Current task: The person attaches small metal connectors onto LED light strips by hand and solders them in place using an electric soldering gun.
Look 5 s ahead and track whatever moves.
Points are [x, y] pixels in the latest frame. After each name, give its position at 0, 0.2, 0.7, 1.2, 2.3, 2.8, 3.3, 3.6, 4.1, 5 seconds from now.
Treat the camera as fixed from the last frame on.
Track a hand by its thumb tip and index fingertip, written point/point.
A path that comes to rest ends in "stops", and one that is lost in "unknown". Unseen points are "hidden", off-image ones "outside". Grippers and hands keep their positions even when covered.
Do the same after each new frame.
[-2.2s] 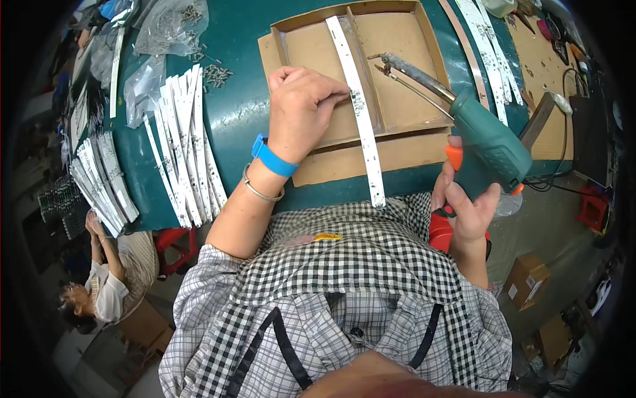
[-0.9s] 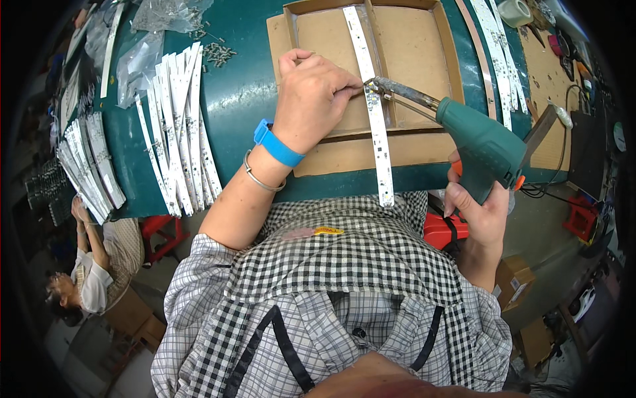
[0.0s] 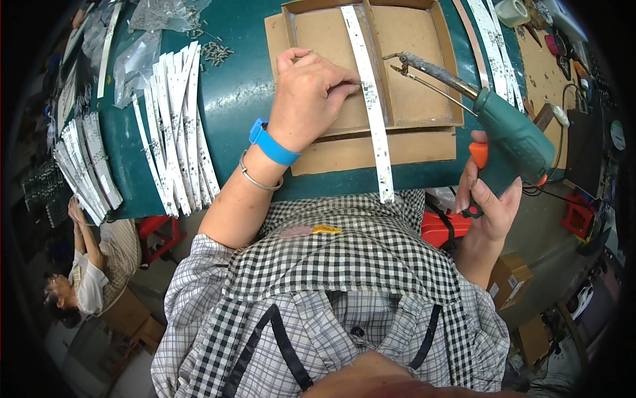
green soldering gun: [509, 134] [533, 136] [521, 87] [501, 65] [430, 89] [397, 90] [349, 81] [363, 80] [403, 115] [429, 39]
white LED strip: [372, 99] [372, 99] [355, 97] [163, 144] hidden hidden hidden hidden hidden hidden
white LED strip with copper back: [474, 44] [474, 44] [474, 44] [466, 41] [382, 81] [357, 63] [345, 25] [367, 153] [366, 96] [374, 94]
pile of white LED strips: [176, 131] [176, 131] [176, 131] [176, 131] [176, 131] [176, 135] [150, 150] [150, 161] stops
left hand: [348, 85]/[355, 80] [329, 87]/[340, 75] [372, 182]/[366, 175] [192, 187]/[198, 177] [236, 78]/[235, 71] [207, 119]/[204, 103] [175, 157]/[173, 142] [204, 91]/[197, 83] [209, 64]/[202, 66] [334, 82]/[332, 75]
right hand: [476, 182]/[484, 133] [493, 176]/[505, 134] [507, 94]/[532, 87] [485, 77]/[514, 70] [411, 135]/[431, 101] [391, 138]/[408, 91] [372, 115]/[370, 69] [376, 119]/[380, 71] [370, 159]/[400, 125] [375, 98]/[398, 45]

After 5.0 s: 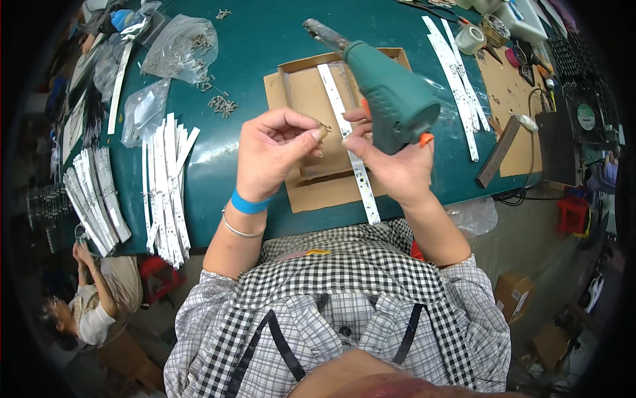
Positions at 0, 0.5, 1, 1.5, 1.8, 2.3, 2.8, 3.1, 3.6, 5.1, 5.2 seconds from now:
green soldering gun: [388, 90] [375, 94] [380, 93] [394, 91] [390, 89] [413, 110] [406, 116] [404, 115] [415, 113] [440, 142] [445, 148]
small metal connector: [326, 128] [338, 136] [345, 137] [353, 136] [350, 150] [357, 158] [353, 159] [356, 167] [345, 148] [343, 138] [343, 138]
left hand: [318, 131]/[317, 126] [333, 140]/[331, 132] [336, 146]/[338, 141] [334, 145]/[335, 133] [348, 151]/[347, 139] [352, 154]/[351, 120] [348, 162]/[347, 142] [349, 176]/[346, 166] [339, 157]/[339, 151] [336, 141]/[339, 133] [336, 140]/[339, 132]
right hand: [349, 142]/[365, 97] [348, 139]/[353, 119] [353, 142]/[357, 128] [359, 135]/[365, 124] [353, 149]/[363, 109] [364, 158]/[382, 109] [361, 162]/[379, 122] [364, 167]/[377, 125] [378, 152]/[387, 125] [406, 185]/[418, 151] [411, 188]/[423, 150]

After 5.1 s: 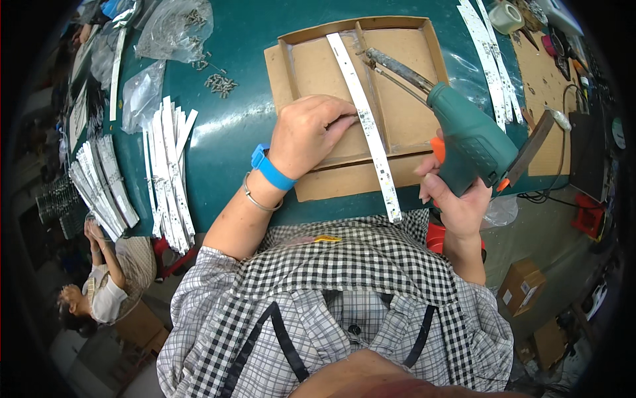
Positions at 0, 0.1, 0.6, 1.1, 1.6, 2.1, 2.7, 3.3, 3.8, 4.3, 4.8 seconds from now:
green soldering gun: [469, 129] [474, 136] [486, 161] [476, 159] [475, 157] [546, 153] [515, 99] [540, 112] [493, 151] [442, 148] [384, 76]
white LED strip with copper back: [368, 122] [368, 122] [368, 122] [368, 122] [368, 122] [368, 122] [331, 120] [190, 166] [190, 158] stops
white LED strip: hidden hidden hidden hidden hidden hidden hidden [499, 85] [396, 127] [360, 126] [370, 129]
small metal connector: [358, 115] [358, 115] [357, 114] [359, 114] [359, 115] [359, 112] [319, 105] hidden hidden hidden hidden
left hand: [350, 118]/[354, 110] [350, 117]/[354, 109] [351, 117]/[353, 111] [353, 116]/[355, 113] [352, 117]/[354, 113] [346, 118]/[350, 109] [334, 213]/[358, 193] [218, 214]/[220, 208] [234, 172]/[239, 161] [325, 96]/[322, 89] [339, 113]/[333, 110]
right hand: [428, 174]/[443, 135] [433, 178]/[449, 136] [457, 207]/[471, 162] [448, 203]/[457, 171] [446, 205]/[455, 167] [508, 195]/[515, 143] [501, 120]/[528, 109] [508, 128]/[528, 114] [430, 189]/[459, 146] [409, 183]/[435, 146] [373, 132]/[406, 84]

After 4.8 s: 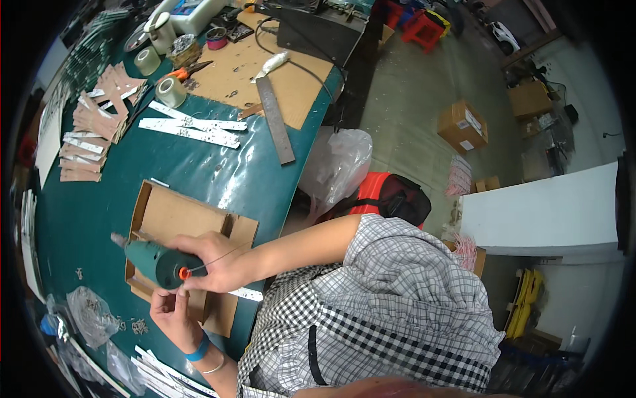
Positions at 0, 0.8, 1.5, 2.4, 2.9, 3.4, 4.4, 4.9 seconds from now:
green soldering gun: [157, 262] [166, 243] [188, 209] [220, 200] [240, 201] [246, 213] [250, 216] [237, 165]
left hand: [182, 288]/[178, 290] [196, 291]/[191, 289] [195, 288]/[189, 284] [194, 281]/[191, 279] stops
right hand: [190, 284]/[167, 248] [189, 287]/[193, 258] [202, 256]/[196, 242] [238, 249]/[221, 219] [263, 246]/[241, 214] [271, 253]/[250, 225] [275, 259]/[260, 232] [263, 222]/[241, 185]

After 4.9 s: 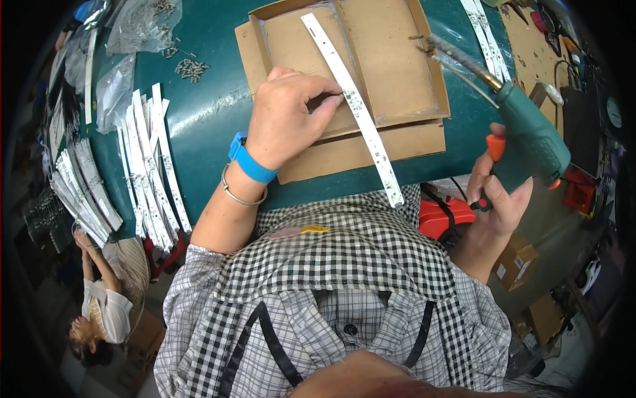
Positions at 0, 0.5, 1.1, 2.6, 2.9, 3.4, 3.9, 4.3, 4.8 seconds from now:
green soldering gun: [530, 129] [550, 84] [514, 55] [530, 144] [453, 152] [476, 133] [481, 105] [442, 83] [449, 89]
white LED strip: [357, 104] [363, 104] [200, 143] [176, 152] stops
white LED strip: hidden hidden [478, 26] [393, 89] [355, 91] stops
small metal connector: hidden hidden hidden hidden hidden [234, 53] [289, 74] [375, 129] [376, 134]
left hand: [333, 99]/[337, 90] [372, 177]/[395, 165] [239, 215]/[244, 199] [218, 63]/[213, 57] [219, 59]/[215, 50] [231, 58]/[228, 50] [294, 75]/[285, 71] [372, 129]/[369, 128] [373, 136]/[365, 126]
right hand: [490, 177]/[495, 125] [513, 93]/[532, 92] [498, 72]/[524, 61] [461, 164]/[495, 127] [404, 181]/[423, 149] [417, 166]/[437, 137] [424, 142]/[442, 108] [382, 134]/[408, 87] [390, 137]/[405, 110]

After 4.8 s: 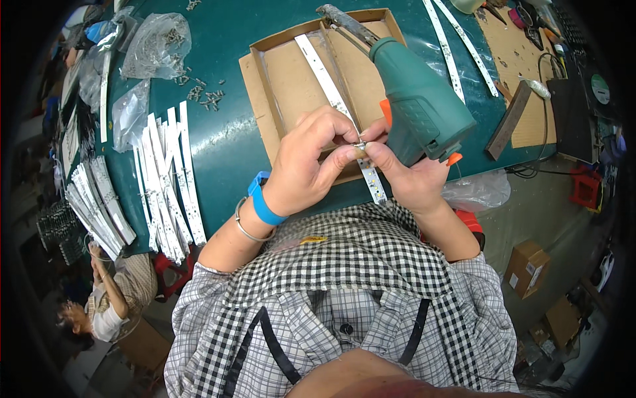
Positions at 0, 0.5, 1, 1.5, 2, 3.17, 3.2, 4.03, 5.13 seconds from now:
green soldering gun: [419, 98] [420, 100] [416, 92] [449, 101] [454, 115] [455, 134] [455, 137] [449, 138] [489, 125]
small metal connector: [361, 145] [358, 149] [356, 150] [330, 105] stops
left hand: [359, 149]/[351, 140] [353, 163]/[351, 145] [346, 160]/[346, 151] [323, 105]/[323, 98] [322, 107]/[323, 101] [323, 108]/[325, 102] [324, 109]/[325, 102] [326, 111]/[328, 104] [316, 115]/[339, 91]
right hand: [372, 147]/[383, 122] [366, 149]/[389, 102] [372, 143]/[383, 95] [403, 146]/[416, 104] [413, 158]/[425, 115] [430, 183]/[435, 139] [430, 185]/[435, 143] [427, 187]/[430, 153] [462, 176]/[455, 128]

